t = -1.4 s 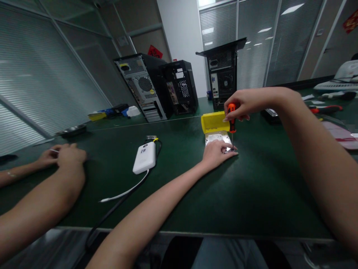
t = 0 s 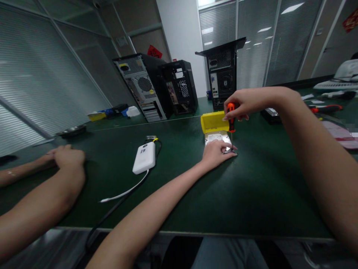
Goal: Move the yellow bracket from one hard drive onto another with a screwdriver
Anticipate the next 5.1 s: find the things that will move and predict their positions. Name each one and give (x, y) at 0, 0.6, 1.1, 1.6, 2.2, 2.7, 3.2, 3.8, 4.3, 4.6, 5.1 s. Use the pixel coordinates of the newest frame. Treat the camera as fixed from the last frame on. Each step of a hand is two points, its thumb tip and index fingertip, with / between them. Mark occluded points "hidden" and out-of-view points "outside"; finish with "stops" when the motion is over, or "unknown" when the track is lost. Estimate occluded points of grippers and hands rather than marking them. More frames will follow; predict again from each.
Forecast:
orange and black screwdriver: (232, 124) (232, 124) (232, 124) (232, 125) (233, 124) (252, 101) (248, 108) (246, 112) (246, 113) (246, 113) (238, 109)
left hand: (237, 154)/(236, 148) (237, 154)/(235, 148) (238, 154)/(236, 148) (238, 151)/(235, 148) (237, 153)/(235, 148) (223, 128)/(220, 128) (214, 125)/(218, 127) (214, 125)/(221, 124) (212, 123)/(221, 123) (211, 125)/(220, 124) (215, 124)/(215, 123)
right hand: (223, 120)/(228, 120) (225, 121)/(228, 120) (224, 120)/(228, 120) (226, 121)/(227, 120) (227, 120)/(229, 119) (252, 94)/(253, 97) (245, 104)/(248, 106) (243, 108)/(249, 109) (242, 108)/(247, 110) (241, 109)/(248, 109) (235, 102)/(237, 104)

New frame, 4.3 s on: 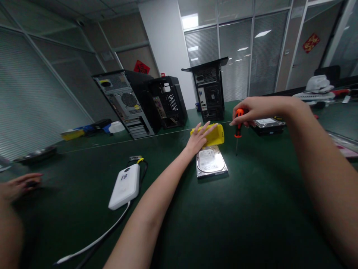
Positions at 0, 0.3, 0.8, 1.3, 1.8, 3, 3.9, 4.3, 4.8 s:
orange and black screwdriver: (238, 131) (238, 130) (230, 127) (247, 133) (240, 145) (238, 145) (236, 149) stops
left hand: (204, 139)/(213, 138) (204, 141)/(212, 139) (208, 141)/(208, 139) (215, 155)/(215, 156) (224, 166)/(224, 165) (227, 173)/(229, 167) (229, 171)/(228, 166) (228, 172)/(229, 167) (228, 173)/(230, 169)
right hand: (234, 127)/(239, 127) (233, 128)/(240, 127) (227, 121)/(228, 121) (249, 120)/(249, 124) (240, 136)/(240, 135) (241, 138)/(239, 136) (237, 143)/(236, 139) stops

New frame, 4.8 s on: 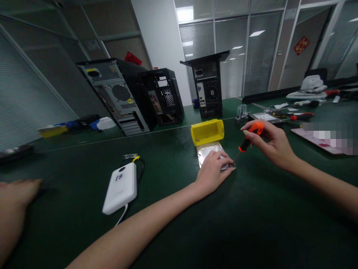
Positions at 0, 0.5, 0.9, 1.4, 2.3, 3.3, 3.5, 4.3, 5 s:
orange and black screwdriver: (246, 143) (244, 144) (245, 144) (238, 141) (235, 138) (238, 137) (237, 138) (236, 140) (234, 141)
right hand: (247, 137)/(244, 132) (246, 138)/(243, 133) (246, 137)/(243, 132) (237, 134)/(235, 131) (235, 131)/(230, 119) (238, 130)/(233, 116) (237, 130)/(233, 117) (236, 134)/(231, 119) (232, 136)/(230, 122)

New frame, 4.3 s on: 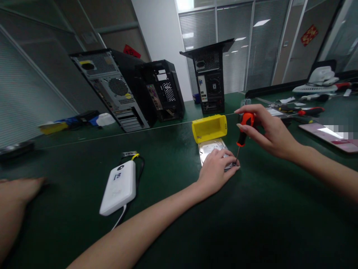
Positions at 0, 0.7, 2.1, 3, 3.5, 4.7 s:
right hand: (242, 131)/(237, 114) (239, 133)/(236, 118) (238, 128)/(236, 115) (237, 130)/(240, 116) (249, 114)/(238, 117) (245, 120)/(240, 118)

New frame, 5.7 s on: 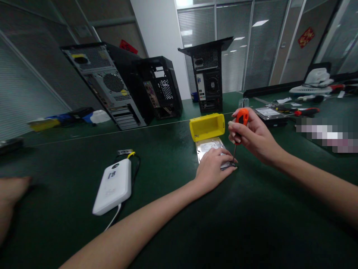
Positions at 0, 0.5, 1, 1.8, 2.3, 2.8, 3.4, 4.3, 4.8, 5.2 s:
orange and black screwdriver: (238, 135) (238, 135) (239, 135) (238, 136) (239, 136) (242, 133) (247, 160) (253, 161) stops
left hand: (235, 169)/(237, 164) (236, 169)/(237, 164) (236, 168)/(238, 164) (235, 169)/(237, 164) (236, 168)/(237, 164) (235, 169)/(237, 164) (233, 169)/(225, 159) (233, 169)/(227, 161) stops
right hand: (234, 127)/(233, 117) (239, 118)/(233, 119) (240, 119)/(230, 114) (238, 119)/(240, 120) (237, 120)/(239, 119) (249, 105)/(242, 112) (242, 167)/(236, 166) (245, 168)/(236, 166) stops

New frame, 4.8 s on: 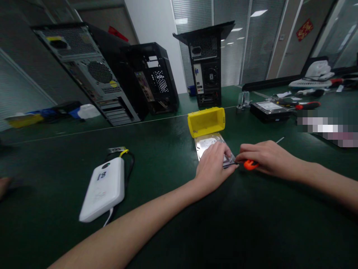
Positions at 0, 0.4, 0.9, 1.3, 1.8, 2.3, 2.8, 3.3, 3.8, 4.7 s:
orange and black screwdriver: (257, 159) (258, 159) (259, 159) (259, 159) (259, 160) (258, 160) (259, 161) (281, 134) (275, 118) (257, 129)
left hand: (236, 167)/(230, 159) (235, 166)/(230, 158) (235, 166)/(231, 158) (235, 167)/(231, 158) (235, 167)/(231, 159) (235, 166)/(232, 159) (236, 167)/(233, 156) (236, 167)/(236, 152) (238, 166)/(237, 159) (237, 167)/(236, 158)
right hand: (249, 165)/(238, 164) (249, 166)/(237, 164) (250, 167)/(235, 164) (252, 165)/(237, 164) (254, 167)/(236, 163) (253, 167)/(236, 162) (254, 168)/(237, 164) (263, 137)/(254, 128) (264, 122)/(265, 120) (252, 135)/(248, 130)

